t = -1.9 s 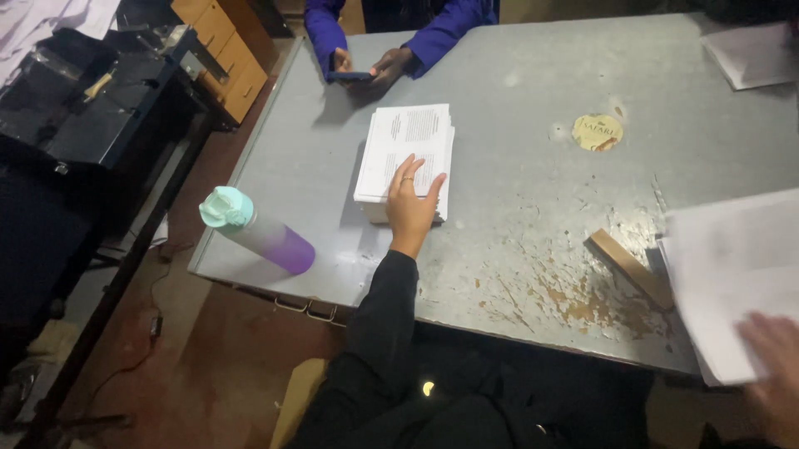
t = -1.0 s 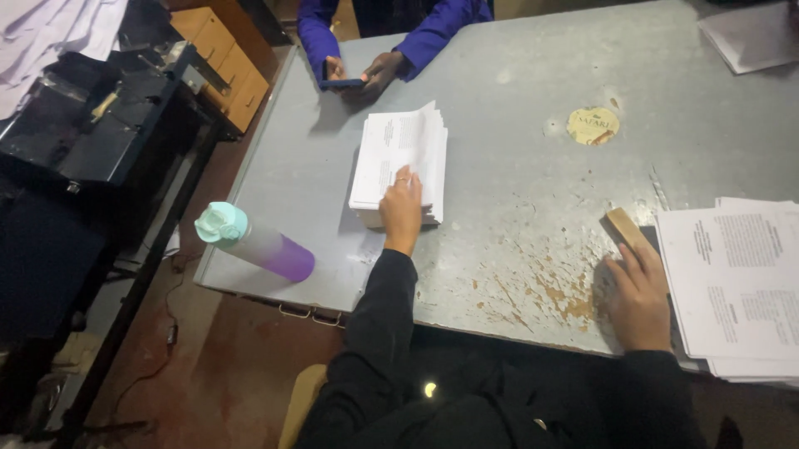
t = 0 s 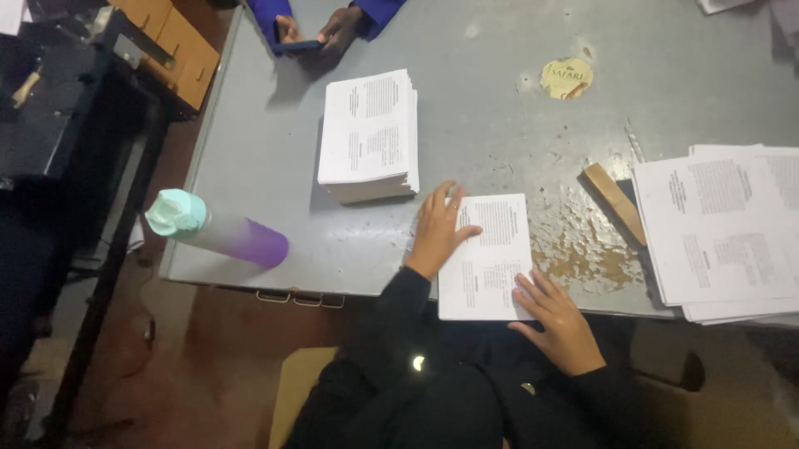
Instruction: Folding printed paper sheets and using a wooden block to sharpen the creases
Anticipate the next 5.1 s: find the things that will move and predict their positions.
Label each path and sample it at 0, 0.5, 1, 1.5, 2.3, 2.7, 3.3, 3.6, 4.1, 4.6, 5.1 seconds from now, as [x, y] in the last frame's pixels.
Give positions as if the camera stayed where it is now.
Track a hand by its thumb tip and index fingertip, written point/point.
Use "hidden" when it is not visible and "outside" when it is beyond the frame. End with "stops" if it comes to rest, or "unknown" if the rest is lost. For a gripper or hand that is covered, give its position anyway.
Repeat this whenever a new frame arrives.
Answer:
folded printed sheet: [484, 257] [500, 259] [527, 252] [506, 250] [494, 268] [491, 267] [497, 274] [502, 278] [502, 289] [502, 297] [497, 301]
left hand: [480, 232]/[464, 192] [451, 200]/[459, 188] [551, 273]/[545, 231] [533, 300]/[533, 273] [449, 257]/[452, 264] [461, 264]/[453, 251] [457, 271]/[449, 260] [452, 277]/[444, 267] [449, 285]/[438, 275] [445, 291]/[434, 289] [441, 292]/[434, 295]
right hand: [513, 325]/[513, 294] [507, 335]/[525, 275] [578, 297]/[591, 267] [546, 307]/[519, 273] [530, 308]/[507, 291] [523, 308]/[499, 290] [540, 297]/[560, 270] [530, 289]/[544, 279] [553, 303]/[554, 301] [558, 316]/[562, 317] [567, 327]/[565, 322]

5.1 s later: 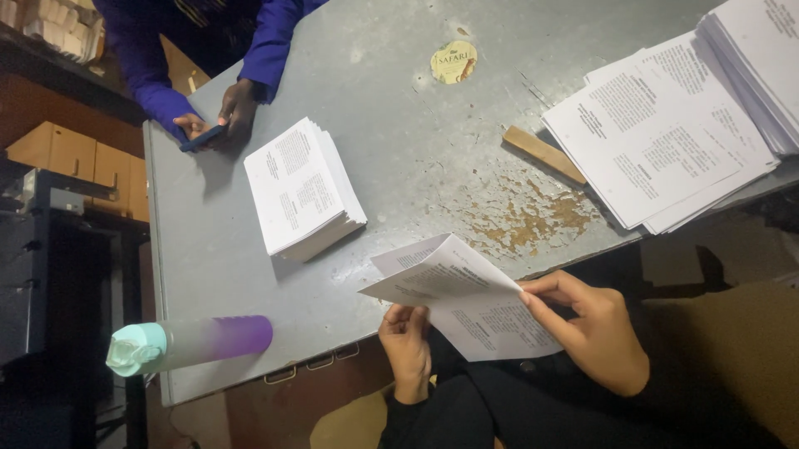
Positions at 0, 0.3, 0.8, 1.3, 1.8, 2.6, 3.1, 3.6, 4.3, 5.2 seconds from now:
wooden block: [546, 156] [546, 156] [546, 156] [546, 156] [546, 156] [546, 156] [546, 156] [546, 156] [546, 156] [523, 189]
folded printed sheet: [466, 298] [462, 298] [465, 292] [455, 295] [460, 299] [445, 219] [443, 219] [441, 217] [437, 217] [429, 220]
left hand: [422, 307]/[416, 312] [420, 308]/[414, 315] [417, 309]/[409, 306] [415, 305]/[405, 301] [415, 306]/[407, 299] [417, 227]/[403, 216] [411, 224]/[403, 217] [415, 229]/[397, 214] [447, 228]/[447, 213] [479, 245]/[455, 202]
right hand: [526, 301]/[524, 296] [526, 301]/[521, 297] [525, 293]/[521, 289] [529, 296]/[524, 288] [534, 305]/[527, 295] [496, 198]/[498, 190] [496, 199]/[496, 190] [495, 198]/[498, 191] [497, 197]/[498, 191] [507, 200]/[487, 195]

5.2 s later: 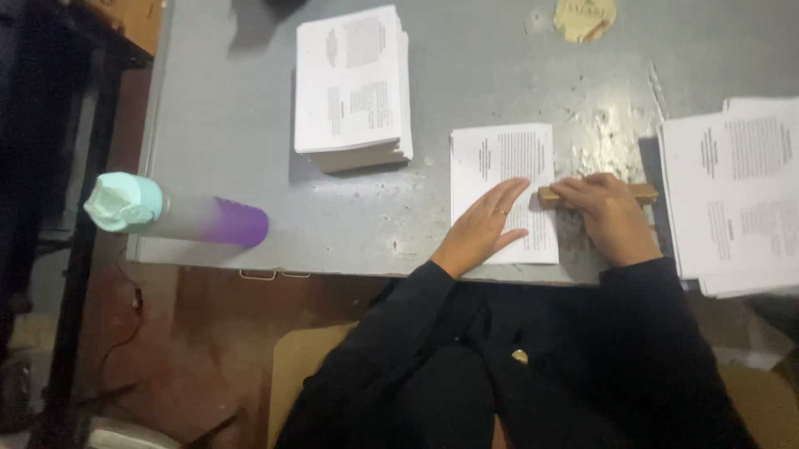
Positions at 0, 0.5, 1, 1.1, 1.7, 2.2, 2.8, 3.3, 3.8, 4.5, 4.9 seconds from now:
wooden block: [598, 195] [593, 226] [586, 142] [586, 214] [587, 151] [597, 109] stops
folded printed sheet: [504, 193] [504, 191] [504, 196] [500, 198] [505, 204] [507, 227] [748, 177] [723, 198] stops
folded printed sheet: [347, 80] [347, 80] [347, 80] [347, 80] [347, 80] [347, 80] [347, 80] [343, 87] [413, 148] [502, 235] [508, 237]
left hand: [528, 234]/[525, 181] [529, 235]/[523, 171] [529, 237]/[518, 170] [526, 234]/[514, 170] [528, 244]/[513, 171] [452, 188]/[451, 166] [427, 156]/[413, 144] [400, 129]/[381, 118] [427, 203]/[409, 180] [500, 213]/[481, 153] [474, 170]/[481, 163]
right hand: [575, 200]/[555, 185] [578, 230]/[540, 215] [563, 142]/[540, 134] [567, 217]/[539, 204] [567, 147]/[544, 136] [483, 304]/[488, 259] [744, 265]/[745, 228] [577, 258]/[559, 249] [548, 246]/[539, 225] [509, 308]/[518, 273] [509, 312]/[529, 256]

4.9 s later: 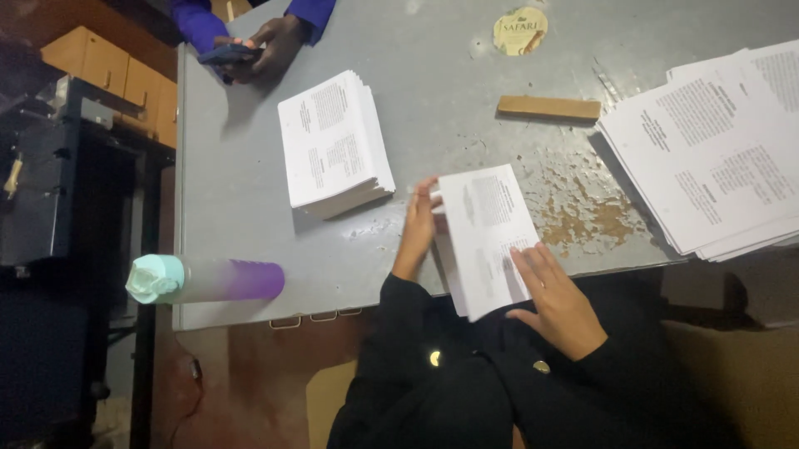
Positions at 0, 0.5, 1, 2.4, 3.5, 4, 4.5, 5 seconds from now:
folded printed sheet: [487, 242] [524, 221] [519, 228] [488, 247] [489, 247] [495, 253] [488, 272] [486, 282]
left hand: [440, 189]/[449, 180] [549, 262]/[547, 224] [501, 220]/[536, 203] [451, 252]/[450, 245] [446, 264]/[434, 259] [445, 271]/[433, 268] [437, 287]/[425, 290] [433, 289]/[419, 295]
right hand: [509, 314]/[510, 256] [574, 262]/[583, 240] [582, 268]/[584, 239] [536, 275]/[512, 258] [528, 254]/[546, 231] [534, 264]/[545, 250] [546, 289]/[559, 284] [554, 305]/[552, 298]

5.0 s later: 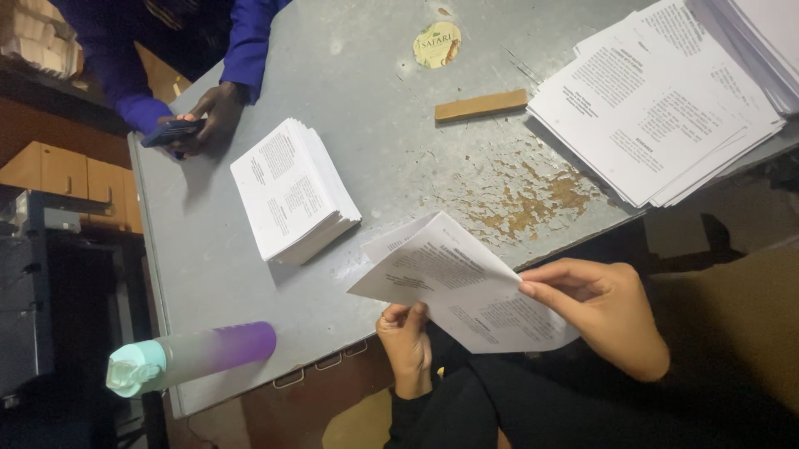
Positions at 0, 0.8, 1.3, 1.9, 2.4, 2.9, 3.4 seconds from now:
wooden block: [481, 105] [481, 105] [481, 105] [481, 105] [481, 105] [479, 107] [511, 187]
folded printed sheet: [464, 284] [464, 280] [438, 239] [437, 217] [432, 210] [427, 211] [420, 211]
left hand: [422, 305]/[410, 315] [420, 304]/[412, 313] [404, 258]/[397, 255] [404, 233]/[391, 229] [428, 219]/[421, 207] [467, 236]/[471, 212] [466, 235]/[440, 203]
right hand: [523, 290]/[521, 284] [529, 277]/[528, 273] [495, 214]/[495, 212] [485, 195]/[487, 187] [485, 194]/[488, 187] [472, 124]/[461, 108] [499, 194]/[475, 196]

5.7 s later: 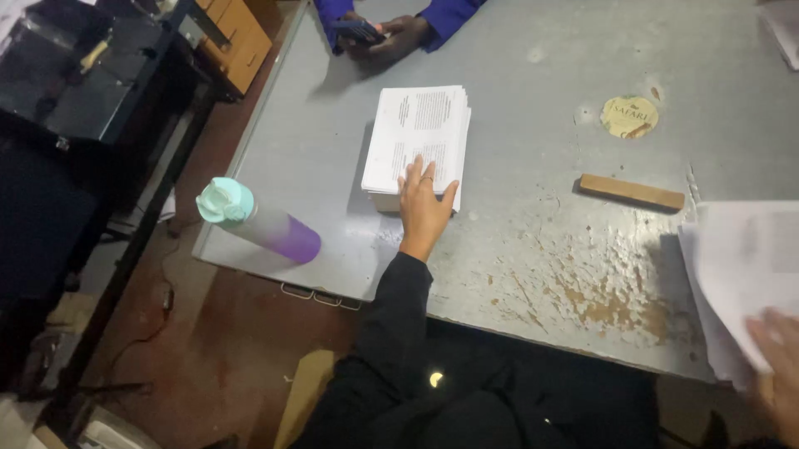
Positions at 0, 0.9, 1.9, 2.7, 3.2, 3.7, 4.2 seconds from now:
folded printed sheet: [413, 140] [522, 278] [548, 288] [551, 278] [519, 295] [523, 297] [513, 299]
left hand: [455, 183]/[432, 163] [538, 377]/[531, 340] [547, 289]/[560, 270] [577, 319]/[579, 278] [468, 328]/[472, 345] [477, 302]/[480, 291] [480, 301]/[478, 293]
right hand: [749, 365]/[751, 326] [538, 344]/[536, 316] [554, 352]/[571, 322] [595, 345]/[616, 310] [573, 367]/[563, 311] [584, 368]/[558, 319] [541, 367]/[523, 323]

